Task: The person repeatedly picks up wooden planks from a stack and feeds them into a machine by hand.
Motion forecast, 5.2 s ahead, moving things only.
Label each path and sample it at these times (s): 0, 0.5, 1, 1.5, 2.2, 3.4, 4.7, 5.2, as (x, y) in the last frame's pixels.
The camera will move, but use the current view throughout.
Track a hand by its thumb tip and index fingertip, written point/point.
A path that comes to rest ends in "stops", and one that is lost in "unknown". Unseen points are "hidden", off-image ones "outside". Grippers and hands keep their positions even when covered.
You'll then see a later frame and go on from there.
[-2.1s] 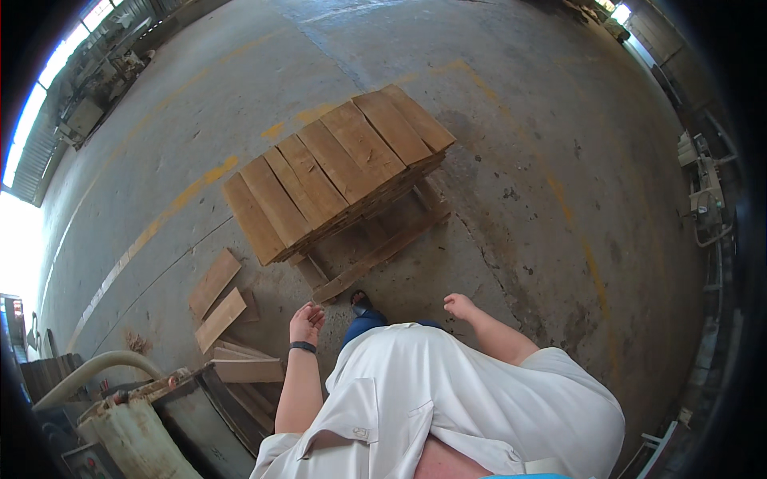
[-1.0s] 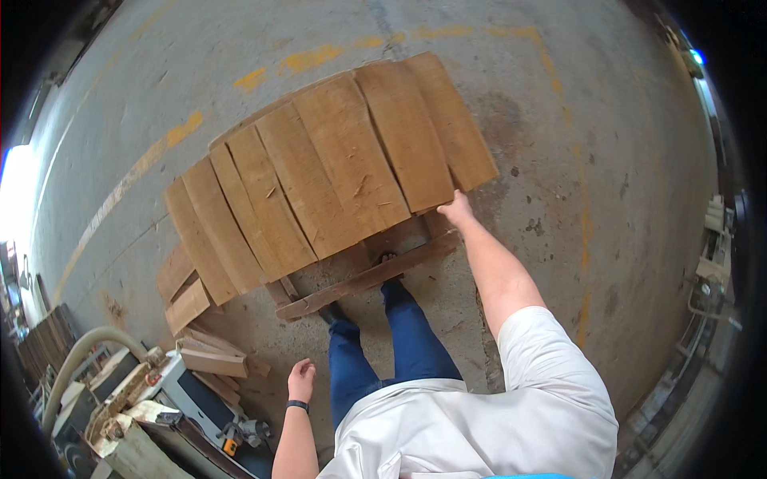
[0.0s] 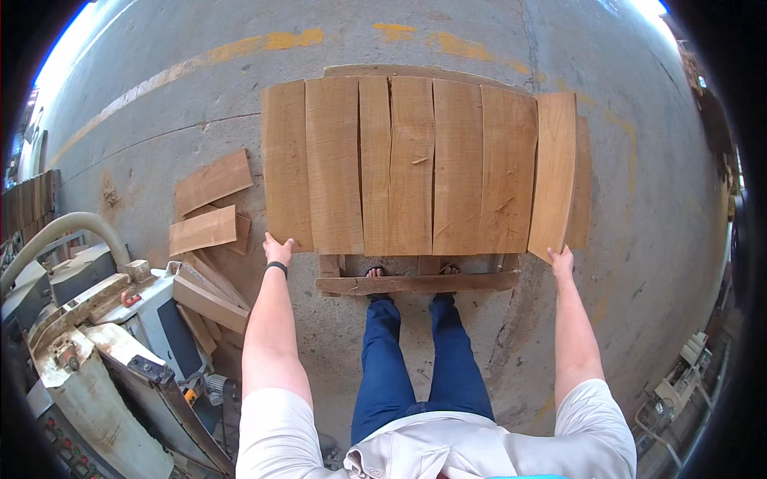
light wooden plank: (555, 175) (547, 185) (537, 305) (537, 348) (309, 470) (175, 450) (148, 422) (144, 420)
narrow wooden plank: (285, 166) (285, 173) (271, 273) (283, 411) outside (192, 473) (167, 452) (162, 448)
left hand: (292, 240)/(266, 232) (292, 251)/(282, 239) (291, 324)/(288, 314) (304, 415)/(301, 404) outside (250, 465)/(226, 465) (194, 446)/(177, 439) (183, 442)/(167, 435)
right hand: (549, 248)/(553, 240) (540, 263)/(548, 257) (515, 355)/(522, 345) (530, 349)/(533, 339) (381, 461)/(379, 446) (230, 447)/(204, 443) (162, 417)/(154, 415) (151, 415)/(147, 412)

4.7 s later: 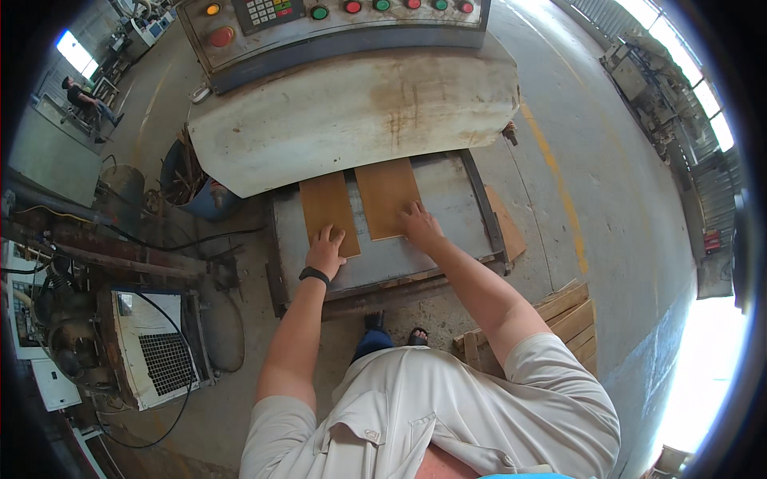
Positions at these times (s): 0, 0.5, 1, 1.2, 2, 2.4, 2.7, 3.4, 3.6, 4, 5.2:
light wooden plank: (387, 198) (384, 190) (383, 180) (383, 175) hidden hidden hidden hidden hidden hidden hidden
narrow wooden plank: (327, 214) (327, 204) (327, 192) (323, 192) hidden hidden hidden hidden hidden hidden hidden
straight-edged wooden plank: (570, 323) (570, 323) (570, 323) (570, 323) (570, 323) (570, 323) (570, 323) (570, 323) (570, 323) (564, 330) (564, 353)
wide wavy-edged wooden plank: (571, 401) (571, 401) (571, 401) (571, 401) (571, 401) (571, 401) (571, 401) (571, 401) (571, 401) (568, 401) (554, 435)
left hand: (343, 263)/(342, 233) (340, 242)/(340, 213) (339, 221)/(336, 197) (356, 227)/(357, 204) (452, 379)/(465, 372) (471, 428)/(484, 423) (495, 421)/(505, 416) (527, 362)/(532, 351) (524, 348)/(529, 328) (525, 345)/(528, 323) (527, 357)/(526, 352)
right hand: (408, 230)/(399, 213) (403, 209)/(395, 197) (401, 210)/(395, 189) (421, 247)/(419, 228) (413, 447)/(416, 446) (394, 470)/(395, 469) (433, 459)/(436, 457) (497, 439)/(498, 438) (520, 432)/(526, 434) (531, 426)/(535, 433) (507, 466)/(509, 465)

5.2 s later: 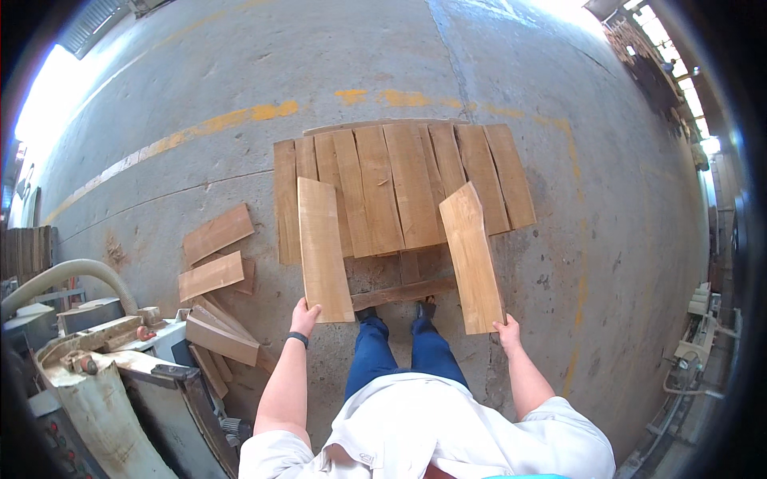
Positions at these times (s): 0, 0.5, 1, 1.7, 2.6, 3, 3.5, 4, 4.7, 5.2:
straight-edged wooden plank: (322, 250) (330, 319) (291, 428) outside outside outside outside outside (205, 478) (192, 474)
wide wavy-edged wooden plank: (472, 259) (472, 278) (379, 336) (231, 439) (193, 436) (192, 439) (194, 423) (194, 420) (191, 437) (177, 429)
left hand: (319, 306)/(316, 300) (332, 362)/(330, 352) (326, 453)/(317, 441) outside (267, 476)/(247, 477) (254, 474)/(235, 471) outside (263, 476)/(244, 474) (252, 471)/(229, 469) (223, 470)/(203, 465)
right hand: (495, 323)/(496, 315) (495, 311)/(492, 303) (459, 379)/(447, 361) (276, 458)/(268, 445) (244, 442)/(220, 446) (241, 447)/(221, 454) (244, 437)/(221, 446) (236, 432)/(234, 427) (233, 443)/(212, 445) (199, 438)/(181, 439)

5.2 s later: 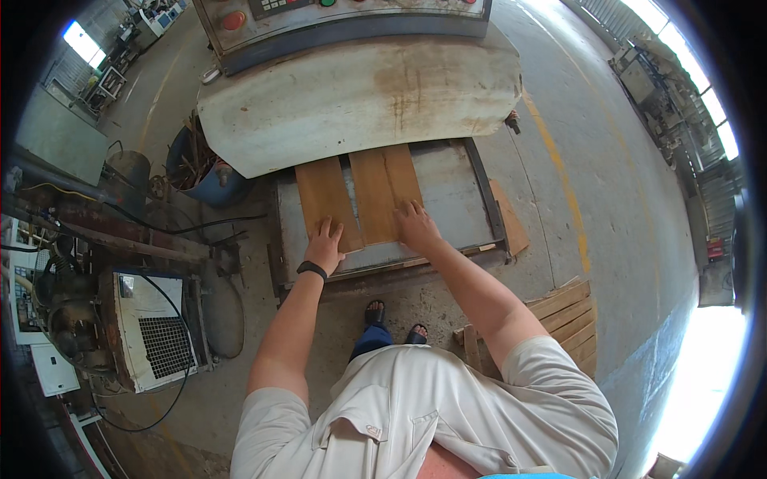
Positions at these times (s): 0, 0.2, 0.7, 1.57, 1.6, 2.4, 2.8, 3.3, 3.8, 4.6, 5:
straight-edged wooden plank: (326, 205) (320, 200) (323, 189) (318, 174) (318, 174) hidden hidden hidden hidden hidden hidden
wide wavy-edged wooden plank: (386, 194) (379, 189) (376, 174) (372, 163) (374, 163) hidden hidden hidden hidden hidden hidden
wide split wooden plank: (580, 345) (580, 345) (580, 345) (580, 345) (580, 345) (580, 345) (580, 345) (580, 345) (580, 345) (567, 355) (566, 355)
left hand: (342, 257)/(340, 225) (336, 247)/(334, 215) (332, 226)/(333, 195) (332, 222)/(329, 202) (332, 228)/(330, 208) (415, 326)/(427, 318) (440, 393)/(451, 388) (470, 424)/(480, 421) (516, 388)/(521, 382) (527, 367)/(530, 346) (530, 362)/(530, 342)
right hand: (402, 237)/(396, 208) (397, 228)/(390, 201) (390, 191)/(387, 171) (377, 168)/(387, 165) (377, 167)/(387, 163) (477, 343)/(482, 340) (361, 464)/(360, 464) (403, 453)/(405, 452) (468, 449)/(469, 448) (532, 397)/(534, 405) (533, 399)/(536, 408)

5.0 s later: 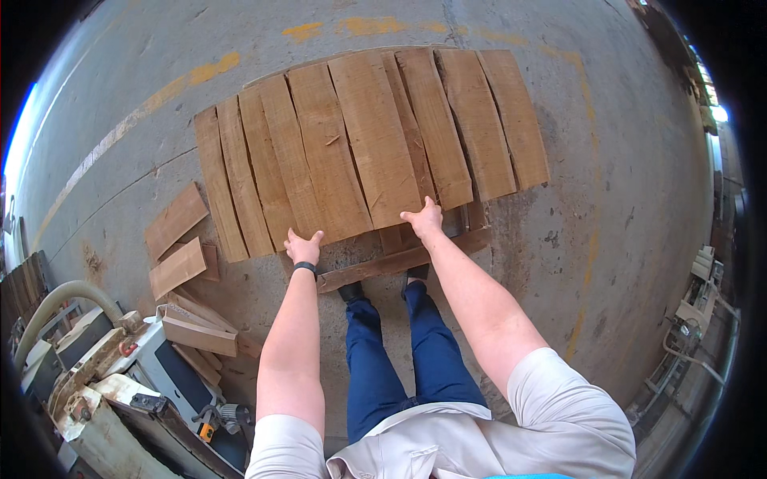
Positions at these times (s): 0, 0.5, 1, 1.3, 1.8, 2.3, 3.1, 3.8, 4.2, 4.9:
wide split wooden plank: (314, 156) (309, 160) (281, 267) (277, 329) (261, 458) outside outside outside outside (193, 475)
smooth wooden plank: (376, 138) (393, 149) (449, 272) (440, 291) (393, 362) (234, 456) (200, 453) (188, 444) (185, 458) (170, 448)
left hand: (322, 235)/(289, 231) (305, 252)/(292, 240) (279, 337)/(271, 330) (289, 375)/(284, 361) (306, 475)/(295, 463) outside outside/(260, 478) (268, 478)/outside (254, 478)/(234, 478) (219, 474)/(202, 471)
right hand: (403, 217)/(430, 197) (443, 231)/(446, 217) (476, 332)/(480, 323) (461, 332)/(464, 319) (451, 393)/(446, 375) outside/(299, 470) (233, 470)/(228, 460) (218, 454)/(213, 433) (223, 457)/(206, 458) (187, 451)/(173, 450)

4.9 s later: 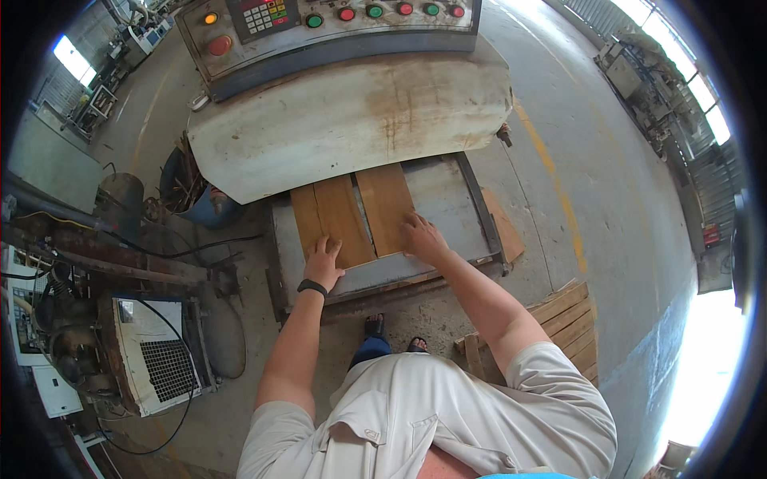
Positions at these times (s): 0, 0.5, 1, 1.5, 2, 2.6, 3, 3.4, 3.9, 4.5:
wide split wooden plank: (331, 222) (330, 212) (327, 204) (326, 196) hidden hidden hidden hidden hidden hidden
smooth wooden plank: (387, 208) (384, 199) (379, 190) (380, 180) hidden hidden hidden hidden hidden hidden
left hand: (342, 274)/(339, 243) (338, 251)/(336, 221) (334, 233)/(329, 209) (366, 270)/(368, 252) (402, 323)/(412, 313) (445, 409)/(457, 404) (433, 396)/(439, 389) (453, 380)/(455, 372) (542, 390)/(544, 383) (516, 390)/(515, 379)
right hand: (408, 252)/(403, 224) (401, 233)/(397, 205) (393, 214)/(395, 195) (401, 206)/(395, 191) (474, 321)/(476, 315) (356, 471)/(357, 471) (381, 466)/(384, 465) (429, 471)/(430, 469) (481, 470)/(483, 468) (534, 441)/(535, 439)

